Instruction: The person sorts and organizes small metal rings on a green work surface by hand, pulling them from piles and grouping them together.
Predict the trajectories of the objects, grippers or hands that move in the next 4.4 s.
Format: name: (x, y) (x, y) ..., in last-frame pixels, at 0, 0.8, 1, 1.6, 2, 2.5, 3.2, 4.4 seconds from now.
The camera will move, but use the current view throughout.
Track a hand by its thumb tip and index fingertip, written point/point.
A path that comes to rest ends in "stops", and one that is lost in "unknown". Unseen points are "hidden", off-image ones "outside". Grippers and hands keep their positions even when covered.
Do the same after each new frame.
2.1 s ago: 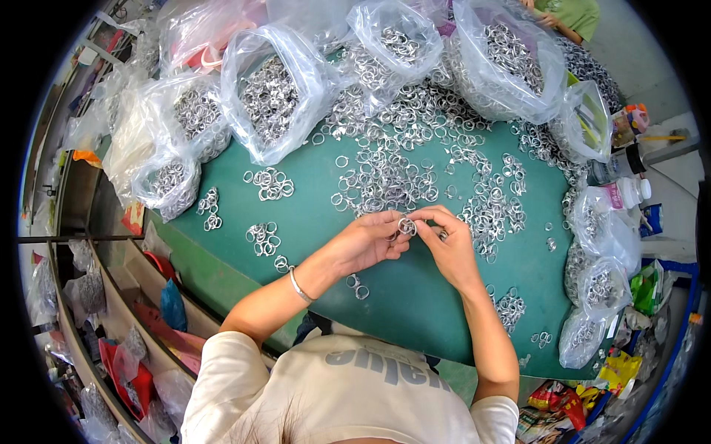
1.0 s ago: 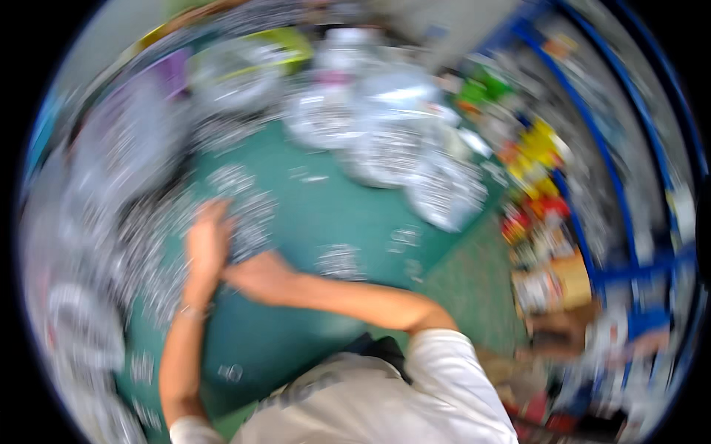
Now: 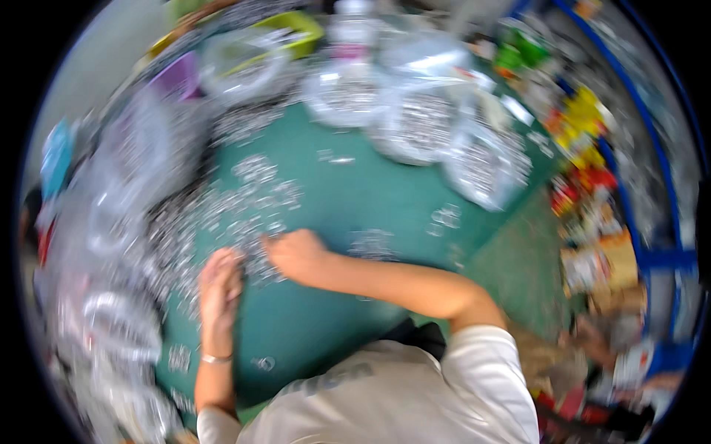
small bunch of silver rings: hidden (270, 276) (270, 285) (300, 309) (221, 338) hidden hidden hidden
left hand: (233, 254)/(238, 250) (262, 279)/(267, 261) (259, 284)/(269, 267) (288, 288)/(300, 283) (228, 333)/(227, 321) (183, 358)/(175, 352) (259, 271)/(258, 259) (264, 250)/(256, 233)
right hand: (284, 254)/(267, 233) (308, 198)/(312, 192) (310, 214)/(301, 208) (307, 307)/(279, 290) (327, 280)/(309, 275) (335, 279)/(317, 263) (303, 240)/(292, 231) (287, 206)/(285, 198)

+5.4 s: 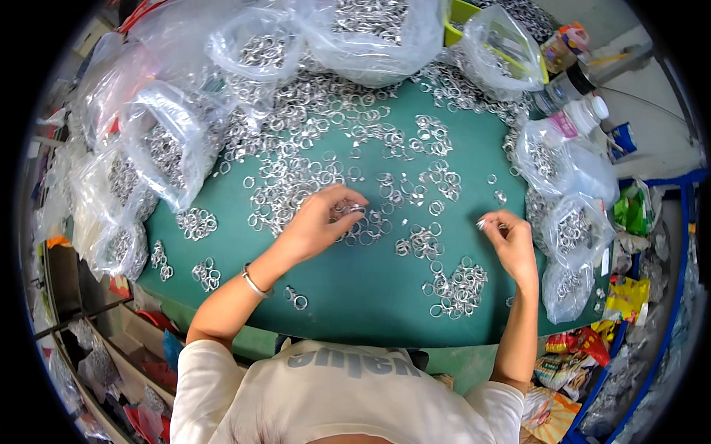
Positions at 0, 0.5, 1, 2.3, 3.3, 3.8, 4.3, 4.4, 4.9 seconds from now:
silver ring with a flat face: (482, 224) (500, 216) (501, 227) hidden hidden hidden hidden hidden hidden
handful of silver rings: (349, 210) (349, 216) (372, 223) hidden hidden hidden (387, 181) (381, 187) (388, 202)
left hand: (355, 214)/(364, 203) (347, 216)/(362, 211) (369, 220)/(379, 218) (383, 172)/(390, 154) (388, 173)/(405, 167) (412, 143)/(417, 129) (395, 190)/(401, 184) (392, 192)/(398, 188) (383, 210)/(397, 197)
right hand: (484, 228)/(484, 224) (502, 218)/(505, 220) (484, 221)/(484, 216) (437, 180)/(439, 171) (450, 178)/(432, 155) (437, 146)/(435, 137) (432, 201)/(428, 196) (426, 208)/(420, 203) (423, 172)/(426, 163)

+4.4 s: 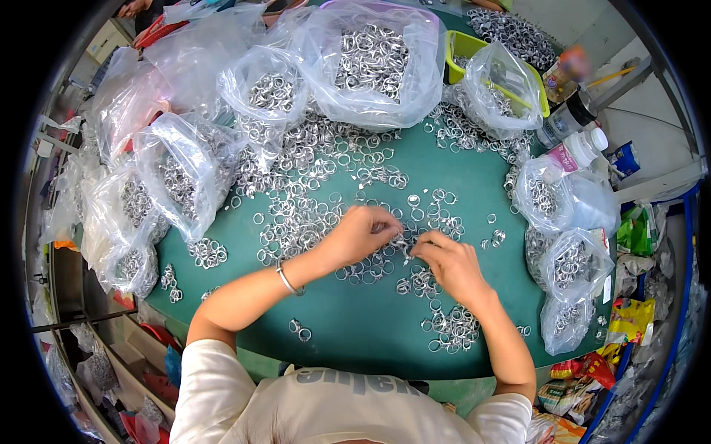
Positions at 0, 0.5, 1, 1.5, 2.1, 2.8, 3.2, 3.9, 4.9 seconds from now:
handful of silver rings: (383, 226) (390, 241) (391, 239) (392, 236) (387, 244) (380, 253) (397, 278) (392, 278) (398, 259)
left hand: (394, 232)/(399, 228) (385, 249)/(398, 236) (390, 222)/(391, 207) (396, 232)/(404, 229) (389, 184)/(390, 175) (396, 235)/(403, 246) (403, 249)/(412, 267) (413, 245)/(398, 269) (426, 265)/(421, 264)
right hand: (426, 247)/(420, 242) (424, 211)/(427, 202) (427, 223)/(422, 209) (421, 232)/(420, 229) (411, 192)/(415, 185) (400, 252)/(400, 244) (414, 249)/(413, 242) (457, 235)/(463, 235) (450, 256)/(441, 256)

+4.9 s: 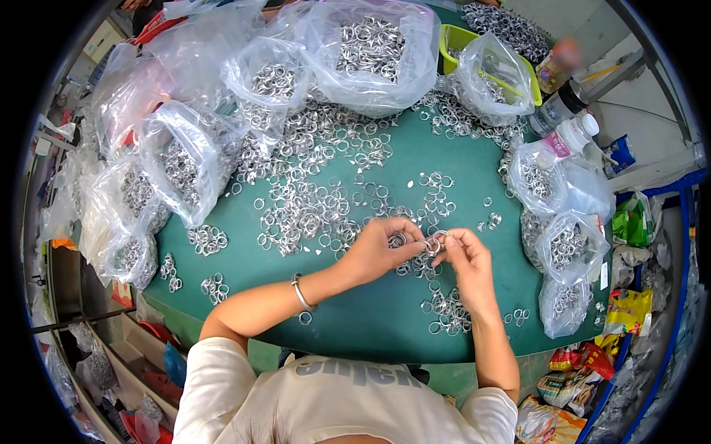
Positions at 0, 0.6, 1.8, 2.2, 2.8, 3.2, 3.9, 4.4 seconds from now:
handful of silver rings: (397, 240) (394, 259) (386, 249) (387, 255) (389, 264) (389, 270) (377, 284) (378, 293)
few silver rings: (434, 243) (433, 247) (427, 258) (432, 250) (422, 263) (419, 257) (422, 279) (414, 278)
left hand: (424, 245)/(419, 244) (417, 260)/(415, 253) (410, 250)/(410, 259) (398, 232)/(399, 219) (410, 272)/(410, 266) (406, 268)/(407, 262) (405, 277)/(402, 272) (403, 267)/(405, 276)
right hand: (448, 237)/(439, 237) (429, 246)/(426, 233) (425, 255)/(424, 250) (436, 242)/(429, 240) (425, 250)/(424, 250) (424, 260)/(429, 256) (425, 277)/(424, 272) (417, 278)/(417, 273)

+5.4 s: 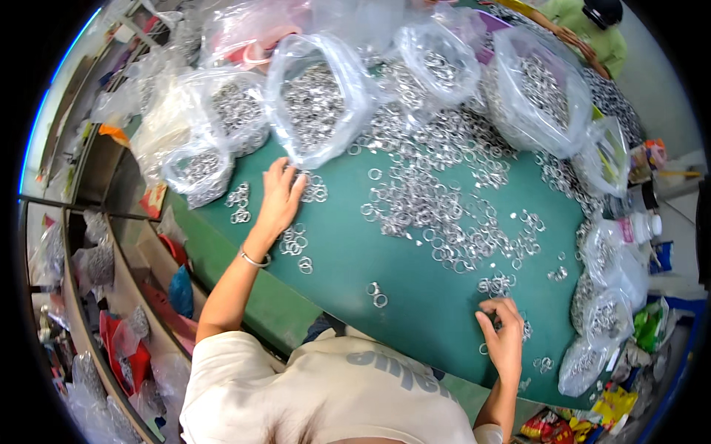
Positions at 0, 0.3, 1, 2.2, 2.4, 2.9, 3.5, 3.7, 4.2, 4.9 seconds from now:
silver ring: hidden hidden (523, 247) (475, 284) (453, 292) (338, 252) (273, 204) (252, 202) hidden hidden
silver ring: hidden hidden hidden (432, 234) (378, 240) (289, 255) (270, 254) (264, 256) (416, 280) hidden
left hand: (301, 179)/(295, 165) (381, 242)/(384, 215) (440, 213)/(446, 201) (425, 244)/(437, 222) (374, 251)/(381, 229) (294, 265)/(286, 251) (275, 263)/(265, 248) (270, 264)/(260, 247) (376, 263)/(380, 220) (419, 229)/(429, 220)
right hand: (482, 313)/(486, 308) (469, 284)/(489, 245) (515, 251)/(520, 239) (473, 292)/(474, 276) (453, 302)/(452, 284) (345, 262)/(343, 248) (280, 210)/(278, 195) (274, 216)/(271, 199) (414, 281)/(405, 269) (462, 238)/(468, 229)

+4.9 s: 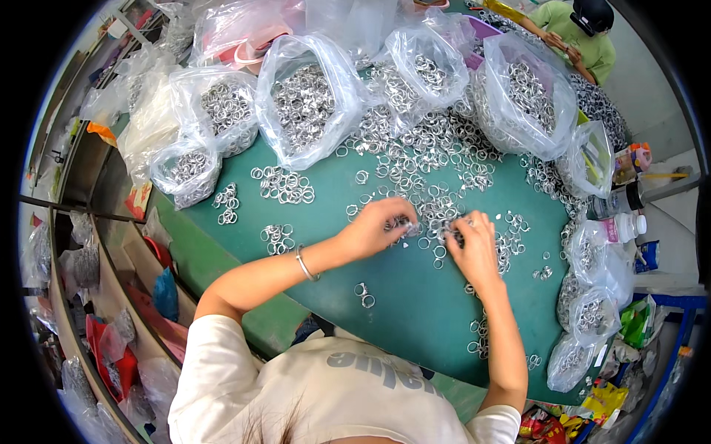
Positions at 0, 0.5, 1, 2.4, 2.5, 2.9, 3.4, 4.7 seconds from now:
silver ring: hidden hidden hidden (391, 225) (376, 229) (236, 202) hidden hidden
left hand: (404, 229)/(414, 220) (393, 215)/(405, 197) (376, 237)/(380, 228) (387, 230)/(391, 223) (370, 229)/(374, 223) (234, 203)/(236, 193) (317, 244)/(323, 223) (351, 153)/(358, 124)
right hand: (447, 237)/(453, 229) (435, 227)/(441, 207) (411, 253)/(410, 236) (425, 243)/(424, 229) (429, 248)/(425, 236) (416, 272)/(408, 260) (433, 274)/(432, 259) (427, 269)/(439, 235)

